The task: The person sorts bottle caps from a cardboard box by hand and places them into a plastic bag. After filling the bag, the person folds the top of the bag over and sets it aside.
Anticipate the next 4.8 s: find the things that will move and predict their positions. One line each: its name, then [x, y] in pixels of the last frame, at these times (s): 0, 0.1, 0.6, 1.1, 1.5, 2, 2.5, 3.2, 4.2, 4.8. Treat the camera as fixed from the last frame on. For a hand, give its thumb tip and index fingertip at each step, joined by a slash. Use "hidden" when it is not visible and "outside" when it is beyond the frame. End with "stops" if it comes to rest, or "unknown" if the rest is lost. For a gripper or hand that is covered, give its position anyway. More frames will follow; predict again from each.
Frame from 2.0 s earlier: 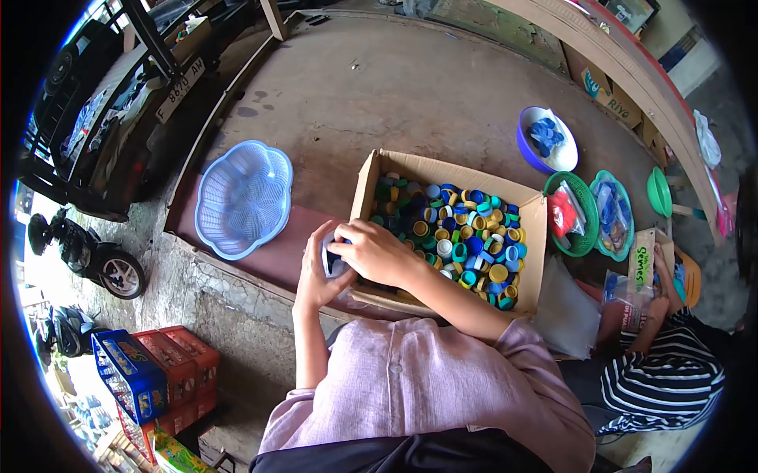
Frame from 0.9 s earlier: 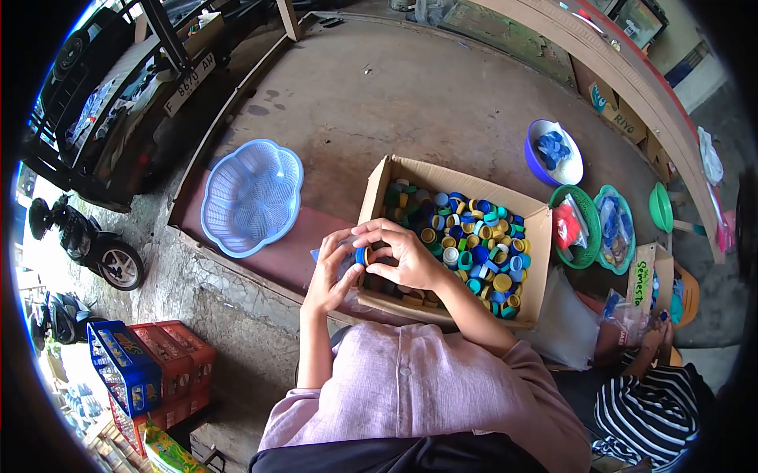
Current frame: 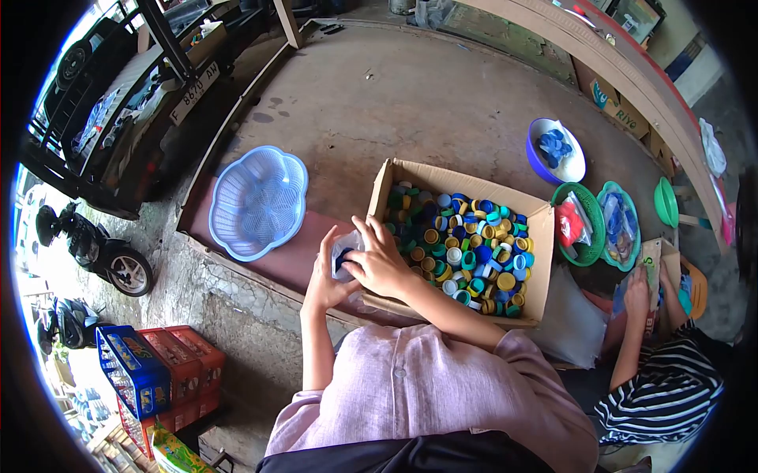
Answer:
clear plastic bag with blue caps: [345, 255] [343, 256] [474, 250] [582, 279] [528, 299] [525, 313] [533, 294] [508, 271] [509, 319] [529, 311]
left hand: [364, 277]/[339, 225] [363, 278]/[336, 224] [294, 339]/[251, 273] unknown
right hand: [348, 261]/[350, 248] [345, 262]/[347, 248] [500, 245]/[495, 223] [598, 284]/[612, 263] [537, 298]/[535, 279] [548, 313]/[552, 291] [556, 287]/[553, 276] [526, 259]/[531, 249] [538, 323]/[546, 319] [567, 307]/[570, 279]

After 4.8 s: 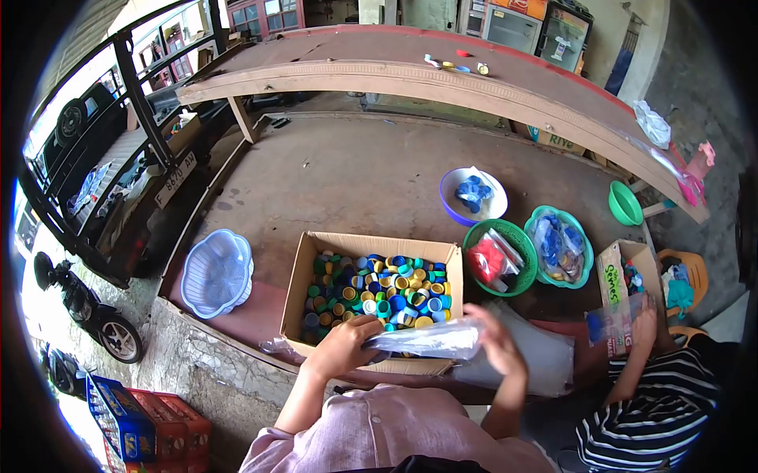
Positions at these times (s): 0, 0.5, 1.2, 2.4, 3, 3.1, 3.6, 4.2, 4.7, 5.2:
clear plastic bag with blue caps: [424, 342] [431, 359] [418, 268] [417, 308] [421, 288] [415, 290] [402, 301] [410, 324] [413, 300] [399, 231]
left hand: [374, 348]/[380, 331] [377, 361]/[391, 336] [403, 301]/[403, 298] [386, 311]/[385, 295] [390, 258]/[389, 254] [380, 252]/[381, 252] [415, 304]/[407, 263] [414, 325]/[429, 278] [380, 326]/[369, 262] [382, 255]/[382, 257]
right hand: [473, 333]/[471, 306] [484, 343]/[484, 337] [432, 301]/[424, 293] [427, 301]/[427, 289] [469, 250]/[461, 242] [457, 256]/[455, 248] [414, 282]/[418, 274] [422, 306]/[427, 300] [448, 279]/[446, 276] [418, 266]/[423, 246]

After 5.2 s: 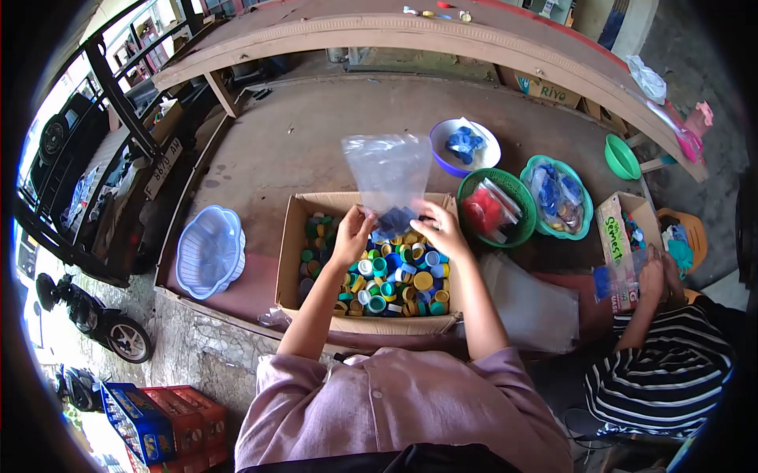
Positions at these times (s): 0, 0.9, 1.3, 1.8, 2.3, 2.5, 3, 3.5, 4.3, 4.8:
clear plastic bag with blue caps: [388, 183] [380, 220] [381, 229] [390, 235] [392, 238] [405, 233] [399, 228] [398, 253] [398, 239] [398, 247]
left hand: [372, 210]/[373, 213] [365, 239]/[368, 245] [366, 239]/[368, 246] [364, 235]/[365, 238] [373, 241]/[373, 238] [385, 233]/[382, 223] [395, 242]/[382, 221] [380, 234]/[382, 230] [357, 225]/[349, 219] [365, 244]/[364, 233]
right hand: [411, 219]/[416, 197] [405, 234]/[406, 241] [403, 234]/[404, 235] [406, 228]/[406, 235] [410, 230]/[413, 234] [421, 225]/[423, 231] [419, 224]/[417, 222] [413, 235]/[411, 231] [439, 229]/[445, 224] [435, 239]/[431, 226]

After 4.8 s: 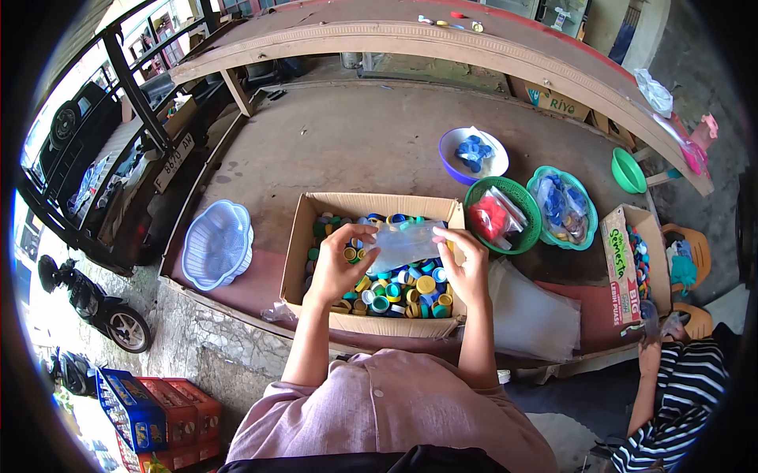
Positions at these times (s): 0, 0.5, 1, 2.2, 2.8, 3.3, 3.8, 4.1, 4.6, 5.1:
clear plastic bag with blue caps: [405, 246] [401, 253] [399, 254] [393, 251] [391, 252] [393, 254] [392, 253] [393, 254] [394, 255] [395, 264]
left hand: [373, 242]/[372, 231] [373, 247]/[368, 236] [369, 244]/[364, 241] [372, 262]/[368, 253] [372, 263]/[369, 255] [369, 257]/[367, 255] [370, 265]/[370, 257] [370, 259]/[369, 258] [375, 273]/[375, 260] [370, 242]/[368, 243]
right hand: [441, 240]/[437, 227] [444, 234]/[445, 229] [432, 247]/[427, 240] [423, 252]/[426, 241] [422, 260]/[421, 250] [421, 251]/[427, 245] [422, 258]/[422, 250] [424, 252]/[425, 249] [421, 258]/[420, 252] [420, 247]/[420, 248]

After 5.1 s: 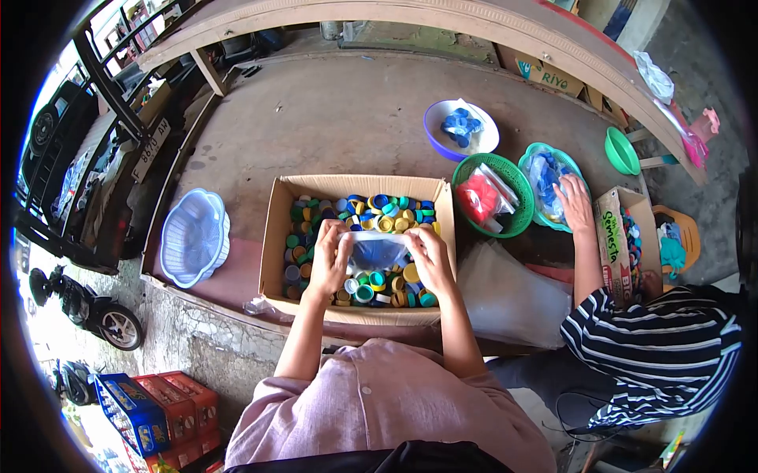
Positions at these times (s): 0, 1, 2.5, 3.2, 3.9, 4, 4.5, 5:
clear plastic bag with blue caps: [378, 251] [458, 123] stops
clear plastic bag: hidden hidden [517, 300] [348, 192] [332, 189] [344, 199] [363, 201] [378, 209]
left hand: [349, 231]/[348, 231] [324, 207]/[333, 213] [316, 200]/[329, 209] [326, 204]/[368, 206] [339, 207]/[329, 211] [359, 218]/[346, 215] [341, 208]/[346, 210] [369, 224]/[374, 226]
right hand: [404, 234]/[404, 235] [475, 117]/[469, 121] [502, 297]/[502, 292] [398, 194]/[375, 181] [387, 198]/[402, 182] [361, 221]/[372, 200] [384, 218]/[385, 213] [411, 217]/[406, 205]

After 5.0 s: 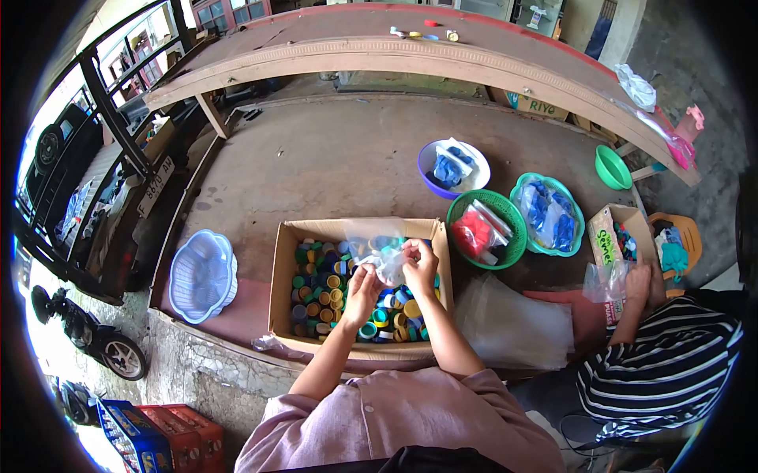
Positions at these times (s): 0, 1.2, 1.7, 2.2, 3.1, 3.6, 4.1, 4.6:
clear plastic bag: [378, 250] [360, 314] [355, 309] [352, 256] [307, 235] [311, 245] [330, 252] [336, 258]
nested yellow and blue bottle caps: hidden hidden hidden hidden hidden hidden [367, 254] [389, 234]
left hand: [370, 265]/[374, 266] [329, 303]/[342, 304] [353, 317]/[333, 272] [320, 265]/[314, 250] [326, 235]/[283, 207] [328, 244]/[289, 222] [346, 258]/[316, 224] [349, 265]/[335, 229]
right hand: [409, 256]/[404, 245] [374, 297]/[363, 285] [377, 280]/[361, 255] [355, 297]/[348, 290] [375, 234]/[374, 229] [376, 282]/[370, 265] [364, 261]/[366, 242] [382, 241]/[384, 221]

